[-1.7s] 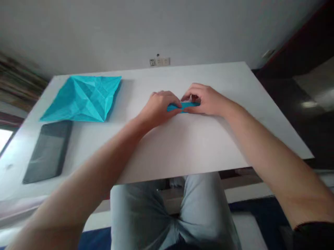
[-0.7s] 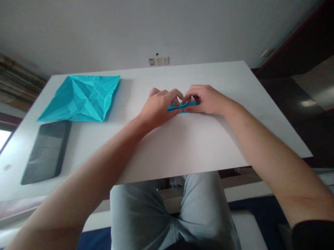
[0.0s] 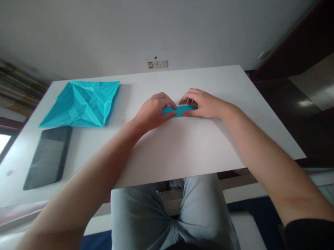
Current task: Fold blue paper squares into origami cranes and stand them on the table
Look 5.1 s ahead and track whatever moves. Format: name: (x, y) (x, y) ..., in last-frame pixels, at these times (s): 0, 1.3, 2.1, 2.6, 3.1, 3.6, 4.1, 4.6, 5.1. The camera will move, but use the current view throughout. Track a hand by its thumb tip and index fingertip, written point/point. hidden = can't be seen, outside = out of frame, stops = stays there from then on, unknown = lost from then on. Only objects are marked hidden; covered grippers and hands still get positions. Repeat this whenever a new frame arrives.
blue origami crane: (180, 110) (181, 81) (179, 86) (179, 88) (179, 99) (176, 92) (180, 97) (181, 90) (186, 95)
left hand: (173, 113)/(174, 109) (181, 89)/(165, 96) (180, 91)/(168, 82) (178, 89)/(176, 94) (179, 95)/(173, 85) (176, 88)/(165, 92) (180, 93)/(173, 98) (181, 94)/(169, 96) (185, 102)/(174, 100)
right hand: (181, 117)/(180, 109) (176, 97)/(185, 78) (178, 96)/(189, 76) (184, 90)/(180, 92) (178, 97)/(178, 89) (176, 96)/(181, 97) (180, 95)/(183, 86) (182, 87)/(185, 87) (195, 70)/(193, 91)

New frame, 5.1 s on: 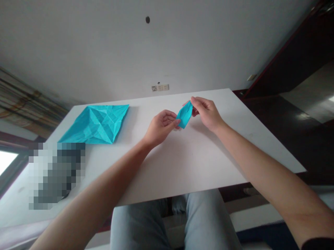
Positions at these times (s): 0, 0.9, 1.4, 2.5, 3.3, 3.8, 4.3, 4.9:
blue origami crane: (185, 115) (182, 110) (184, 110) (178, 106) (177, 110) stops
left hand: (184, 121)/(175, 119) (179, 116)/(173, 115) (181, 120)/(176, 116) (181, 118)/(172, 111) (179, 114)/(168, 108) (179, 115)/(171, 114) (180, 116)/(173, 114) (180, 118)/(174, 110)
right hand: (190, 97)/(190, 111) (176, 119)/(181, 114) (176, 118)/(186, 113) (179, 113)/(184, 103) (177, 118)/(182, 102) (180, 115)/(185, 98) (182, 110)/(186, 100) (177, 119)/(178, 114)

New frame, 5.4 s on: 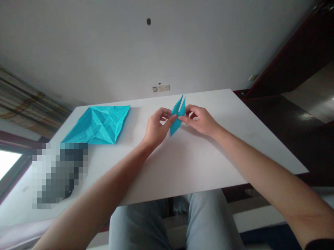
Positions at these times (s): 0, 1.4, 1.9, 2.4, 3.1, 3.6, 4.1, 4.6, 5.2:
blue origami crane: (177, 117) (181, 132) (183, 133) (182, 135) (183, 129) (178, 130) (182, 128) (190, 109) (205, 106)
left hand: (176, 115)/(172, 117) (179, 117)/(177, 115) (181, 121)/(177, 115) (181, 119)/(177, 117) (180, 116)/(173, 114) (179, 113)/(168, 110) (179, 116)/(172, 112) (169, 112)/(168, 113) (169, 111)/(167, 111)
right hand: (177, 119)/(179, 118) (179, 119)/(184, 121) (179, 119)/(184, 119) (179, 120)/(183, 121) (181, 113)/(185, 113) (178, 121)/(183, 119) (179, 119)/(183, 119) (195, 101)/(198, 101) (208, 95)/(212, 96)

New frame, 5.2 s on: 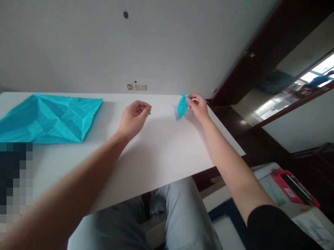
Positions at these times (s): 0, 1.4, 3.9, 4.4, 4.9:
blue origami crane: (183, 106) (196, 98) stops
creased blue paper square: (52, 119) (52, 119) (6, 128) (77, 5) (157, 117)
right hand: (184, 97)/(188, 99) (200, 96)/(202, 95) (61, 137)/(74, 134) (137, 7)/(144, 20) (172, 93)/(172, 97)

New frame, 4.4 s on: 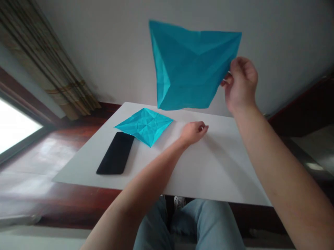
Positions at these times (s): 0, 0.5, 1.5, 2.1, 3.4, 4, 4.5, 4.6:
creased blue paper square: (192, 66) (210, 134) (213, 125) (211, 122) (218, 121) (217, 130) (208, 128) (211, 129)
left hand: (208, 125)/(205, 131) (199, 112)/(198, 117) (199, 119)/(192, 115) (196, 113)/(194, 111) (215, 120)/(206, 121) (212, 121)/(202, 129) (206, 117)/(197, 126) (208, 118)/(198, 126)
right hand: (228, 63)/(225, 67) (227, 116)/(224, 118) (226, 119)/(222, 118) (225, 120)/(226, 118) unknown

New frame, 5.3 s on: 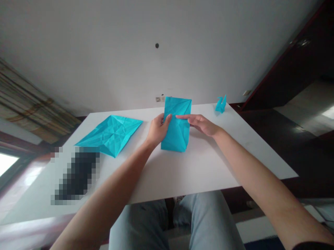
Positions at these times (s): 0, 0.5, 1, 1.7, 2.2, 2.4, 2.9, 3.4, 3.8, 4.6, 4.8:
creased blue paper square: (176, 124) (177, 125) (180, 126) (179, 125) (179, 133) (180, 137) (181, 135) (185, 117) (193, 108) (179, 114) (178, 116)
left hand: (174, 113)/(169, 123) (174, 115)/(167, 125) (176, 117)/(168, 126) (174, 116)/(168, 125) (170, 111)/(163, 124) (163, 105)/(161, 118) (158, 103)/(159, 113) (179, 121)/(173, 127) (180, 126)/(175, 126) (172, 117)/(169, 113) (173, 118)/(171, 112)
right hand: (188, 117)/(178, 117) (195, 104)/(192, 102) (186, 111)/(191, 118) (185, 113)/(184, 117) (179, 135)/(171, 128) (179, 138)/(171, 132) (180, 136)/(174, 129) (183, 118)/(184, 120) (191, 108)/(190, 108) (182, 117)/(185, 101) (182, 119)/(181, 109)

